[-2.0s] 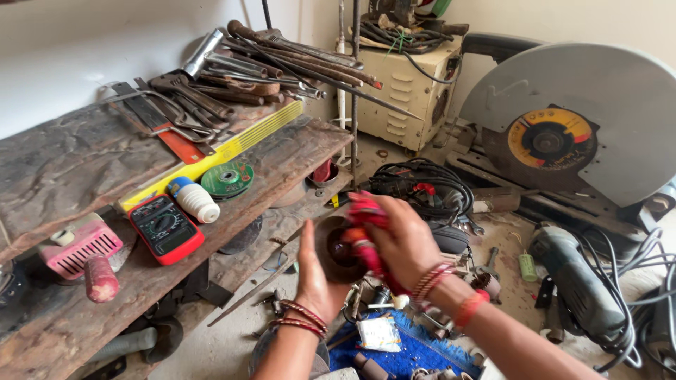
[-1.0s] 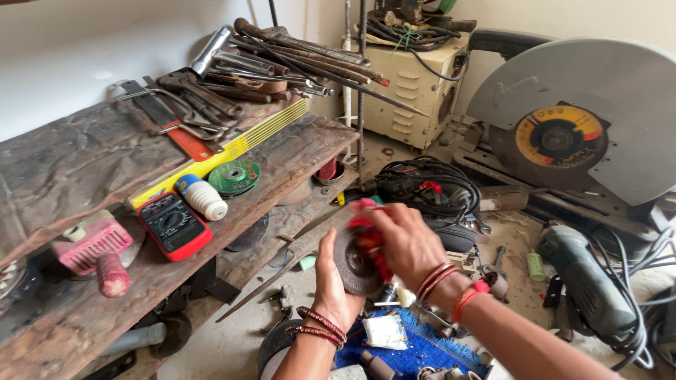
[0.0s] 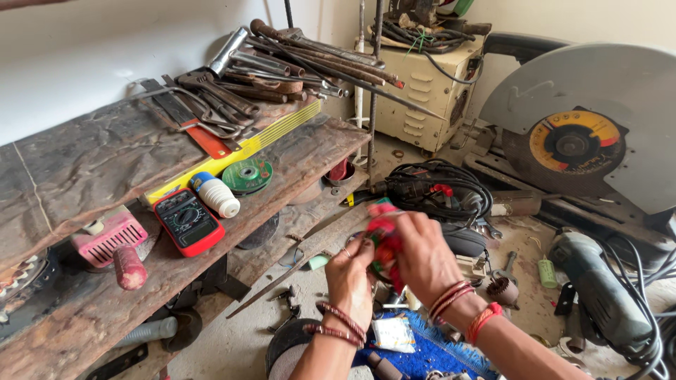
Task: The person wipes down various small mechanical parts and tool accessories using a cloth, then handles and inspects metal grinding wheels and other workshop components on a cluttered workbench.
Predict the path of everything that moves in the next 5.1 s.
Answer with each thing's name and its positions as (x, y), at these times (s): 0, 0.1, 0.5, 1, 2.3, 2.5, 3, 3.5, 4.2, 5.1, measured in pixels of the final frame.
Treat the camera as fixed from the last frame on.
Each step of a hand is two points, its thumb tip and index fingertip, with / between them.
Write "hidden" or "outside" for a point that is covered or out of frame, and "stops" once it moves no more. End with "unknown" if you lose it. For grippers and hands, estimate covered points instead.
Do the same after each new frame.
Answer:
red patterned cloth: (387, 241) (396, 233) (369, 262) (386, 236) (424, 315) (419, 278) stops
green-labelled flap disc: (374, 256) (384, 249) (375, 244) (353, 238) (364, 246) (343, 231) (294, 194) (265, 174) (259, 173) (251, 172)
left hand: (369, 247)/(374, 232) (369, 246)/(374, 233) (351, 247)/(355, 232) (326, 239)/(332, 232) (336, 245)/(342, 235) (316, 235)/(321, 228) (273, 203)/(261, 192) (261, 185)/(245, 170) (267, 180)/(252, 175) (337, 210)/(334, 198)
right hand: (392, 246)/(386, 219) (402, 239)/(397, 206) (380, 279)/(361, 246) (400, 257)/(387, 220) (403, 279)/(423, 252) (379, 224)/(374, 235) (316, 198)/(323, 189) (282, 176)/(289, 169) (276, 181)/(285, 167) (347, 205)/(345, 192)

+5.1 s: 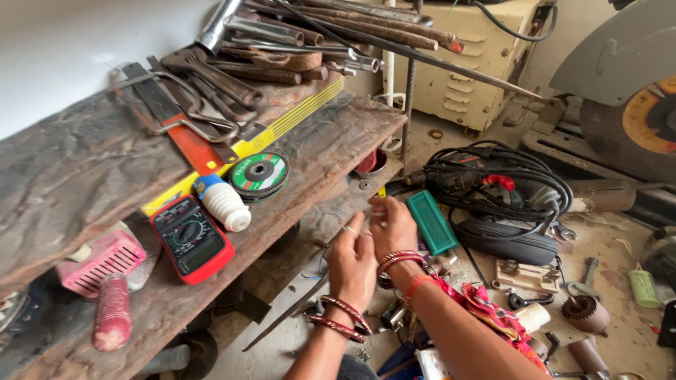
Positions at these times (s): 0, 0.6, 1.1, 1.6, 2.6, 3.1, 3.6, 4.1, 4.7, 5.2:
red patterned cloth: (488, 319) (488, 319) (488, 319) (488, 319) outside (456, 326) (542, 308) (438, 335) (476, 349) (464, 344)
purple star-labelled grinding disc: (400, 260) (400, 260) (409, 232) (420, 254) hidden hidden outside outside outside outside
left hand: (364, 234)/(359, 214) (394, 248)/(384, 246) (401, 237)/(394, 246) (384, 254)/(381, 261) (409, 326)/(417, 308) (439, 342)/(436, 292) (423, 342)/(414, 293) (394, 335)/(465, 301) (280, 285)/(355, 257) (391, 294)/(403, 286)
right hand: (376, 219)/(373, 201) (401, 250)/(411, 230) (389, 257)/(410, 232) (418, 268)/(417, 233) (456, 347)/(455, 306) outside/(479, 325) (534, 258)/(498, 260) (435, 334)/(445, 289) (478, 301)/(477, 291) (433, 303)/(409, 303)

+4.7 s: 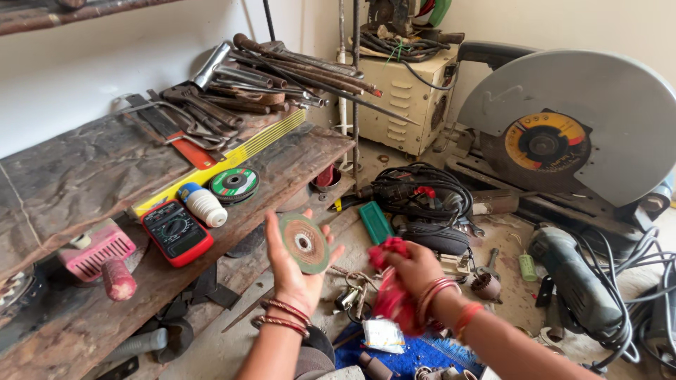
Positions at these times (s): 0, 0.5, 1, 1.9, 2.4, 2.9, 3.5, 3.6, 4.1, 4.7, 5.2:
red patterned cloth: (392, 283) (374, 263) (353, 264) (375, 333) (375, 333) (375, 333) (375, 333) (375, 333) (380, 310) (385, 285) (360, 256)
purple star-labelled grinding disc: (303, 243) (346, 263) (333, 256) (313, 243) (284, 215) (250, 175) (248, 171) (246, 171) (241, 175) stops
long flat rusty file: (288, 274) (288, 274) (288, 274) (288, 274) (288, 274) (288, 274) (288, 274) (288, 274) (288, 274) (288, 274) (300, 254)
left hand: (268, 218)/(311, 213) (332, 234)/(343, 239) (354, 267)/(358, 257) (295, 253)/(295, 240) (272, 229)/(270, 219) (240, 193)/(232, 183) (243, 197)/(237, 184) (243, 195)/(240, 180) (293, 218)/(299, 193) (337, 279)/(341, 261) (311, 252)/(298, 266)
right hand: (390, 248)/(393, 246) (356, 238)/(344, 242) (359, 251)/(351, 238) (359, 255)/(353, 251) (311, 226)/(312, 213) (269, 186)/(277, 179) (261, 188)/(264, 178) (262, 191)/(265, 177) (303, 207)/(301, 192) (350, 331)/(361, 284) (357, 262)/(369, 242)

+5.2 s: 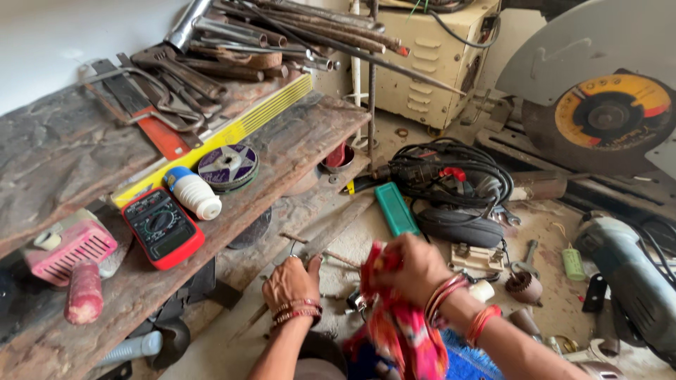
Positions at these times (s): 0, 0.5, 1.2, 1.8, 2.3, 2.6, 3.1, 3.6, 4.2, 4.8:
red patterned cloth: (393, 317) (344, 236) (534, 287) (557, 249) (596, 256) (636, 240) (580, 224) (651, 270) hidden hidden
long flat rusty file: (306, 253) (325, 259) (392, 275) (428, 271) (436, 283) (438, 282) (453, 301) (447, 309) (457, 235) (403, 285)
left hand: (319, 258)/(303, 274) (319, 282)/(290, 290) (372, 305)/(337, 320) (388, 306)/(350, 304) (382, 314)/(344, 332) (400, 330)/(385, 346) (420, 338)/outside (413, 339)/outside (404, 330)/(399, 379) (387, 326)/(362, 345)
right hand: (376, 276)/(392, 249) (337, 239)/(344, 226) (459, 204)/(444, 196) (490, 204)/(484, 205) (548, 179)/(559, 180) (508, 210)/(514, 183) (463, 214)/(471, 204) (453, 231)/(434, 210) (430, 289)/(426, 276) (403, 261)/(391, 249)

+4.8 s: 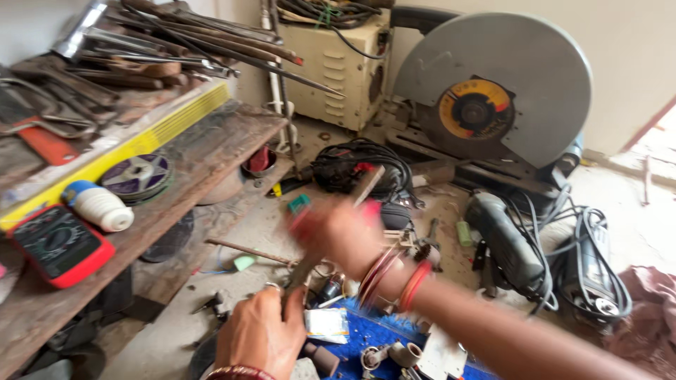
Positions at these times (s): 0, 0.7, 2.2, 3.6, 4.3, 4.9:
red patterned cloth: (322, 220) (312, 219) (360, 300) hidden hidden hidden
long flat rusty file: (312, 259) (310, 256) (288, 194) (264, 124) (215, 39) (207, 31)
left hand: (299, 292)/(281, 314) (295, 289)/(279, 308) (282, 253)/(302, 272) (320, 191)/(332, 179) (227, 76)/(216, 41) (237, 82)/(227, 40)
right hand: (306, 235)/(295, 227) (305, 230)/(313, 227) (348, 316)/(353, 274) (360, 240)/(361, 249) (268, 62)/(282, 92) (254, 56)/(262, 51)

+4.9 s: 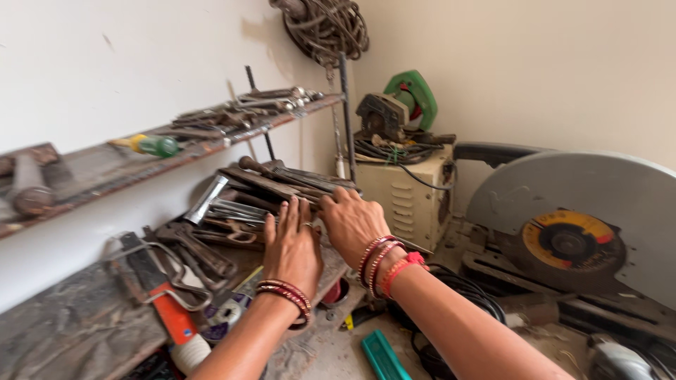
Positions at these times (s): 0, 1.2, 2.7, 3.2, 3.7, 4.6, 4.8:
red patterned cloth: hidden outside outside (374, 364) outside (453, 331) outside
long flat rusty file: (285, 191) (276, 206) stops
thin ribbed metal rod: outside outside (318, 373) hidden hidden outside outside
left hand: (308, 233)/(301, 199) outside (332, 379)/outside outside/(372, 370) outside outside outside
right hand: (323, 215)/(329, 208) outside (378, 372)/(381, 353) (373, 377)/(393, 343) outside (454, 325)/(467, 304) (374, 362)/(371, 363)

